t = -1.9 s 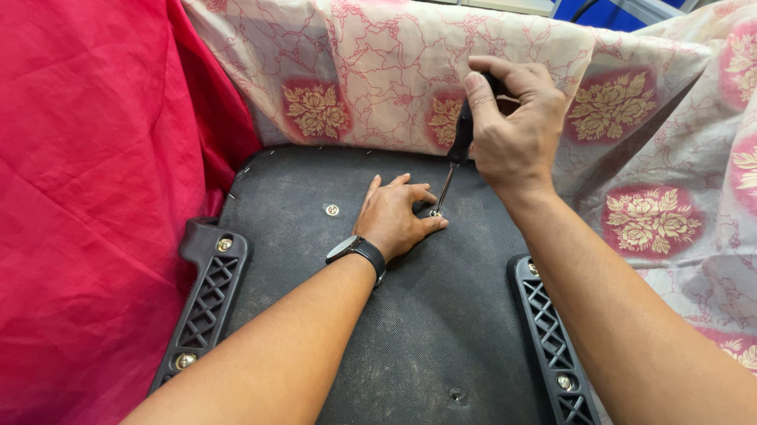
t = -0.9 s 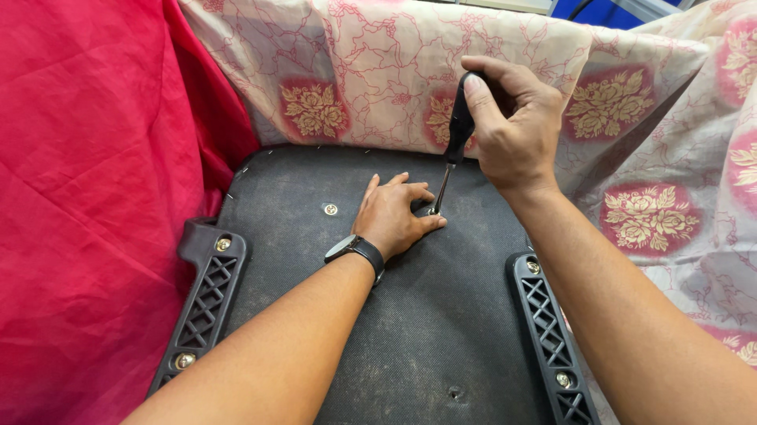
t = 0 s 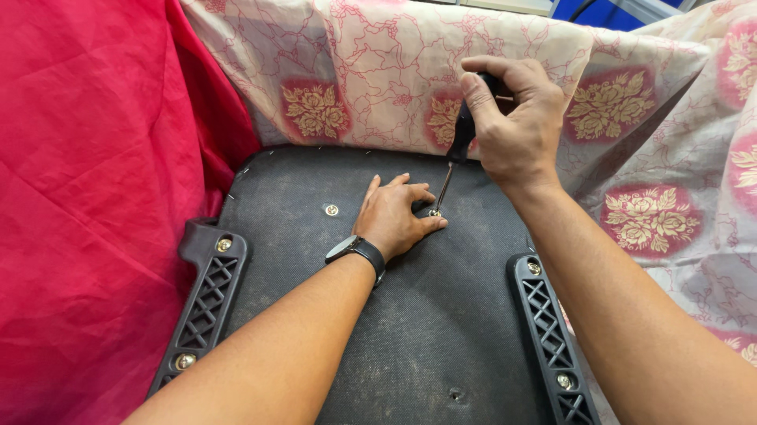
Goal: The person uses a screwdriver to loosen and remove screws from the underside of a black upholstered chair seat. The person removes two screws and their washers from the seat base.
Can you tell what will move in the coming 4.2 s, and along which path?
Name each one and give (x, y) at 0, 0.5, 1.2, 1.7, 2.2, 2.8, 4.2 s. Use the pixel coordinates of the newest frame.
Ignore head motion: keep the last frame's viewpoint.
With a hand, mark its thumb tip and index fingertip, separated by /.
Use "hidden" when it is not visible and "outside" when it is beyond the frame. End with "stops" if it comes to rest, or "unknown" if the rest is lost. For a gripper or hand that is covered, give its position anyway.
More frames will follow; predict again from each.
right hand: (464, 77)/(467, 63) (470, 75)/(478, 63) (450, 73)/(450, 60) (454, 70)/(457, 60) (455, 78)/(464, 57) (459, 83)/(458, 61) (467, 75)/(466, 53)

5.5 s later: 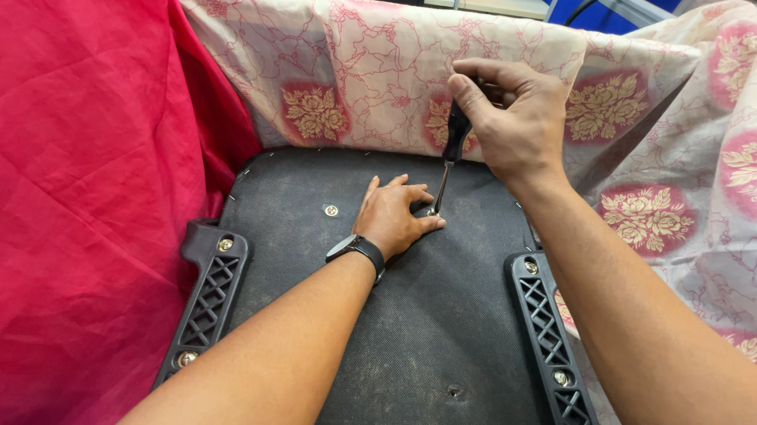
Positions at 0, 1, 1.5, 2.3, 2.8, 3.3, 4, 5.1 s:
black-handled screwdriver: (453, 146) (458, 145) (462, 146) (455, 146) (478, 195) (463, 254) (464, 270) (464, 270)
left hand: (443, 225)/(430, 201) (444, 224)/(430, 201) (445, 225)/(432, 202) (443, 225)/(433, 207) (439, 221)/(437, 198) (436, 219)/(427, 211) (431, 220)/(428, 203) (429, 216)/(422, 209)
right hand: (457, 82)/(455, 68) (477, 73)/(472, 60) (479, 78)/(473, 56) (463, 97)/(471, 55) (506, 133)/(511, 130) (457, 199)/(472, 191) (442, 214)/(447, 195) (438, 221)/(440, 198)

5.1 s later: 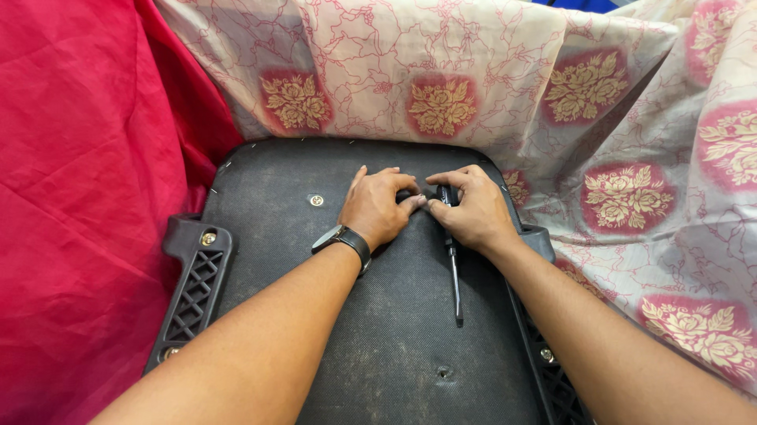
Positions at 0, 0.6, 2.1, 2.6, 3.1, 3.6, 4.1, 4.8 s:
left hand: (421, 200)/(414, 193) (424, 199)/(420, 189) (425, 196)/(418, 190) (425, 194)/(415, 183) (422, 201)/(424, 188) (425, 195)/(427, 183) (420, 200)/(423, 190) (423, 196)/(417, 188)
right hand: (430, 205)/(432, 182) (440, 203)/(437, 176) (428, 209)/(428, 191) (431, 208)/(431, 190) (431, 208)/(431, 177) (429, 208)/(430, 190) (456, 174)/(462, 179) (432, 195)/(435, 180)

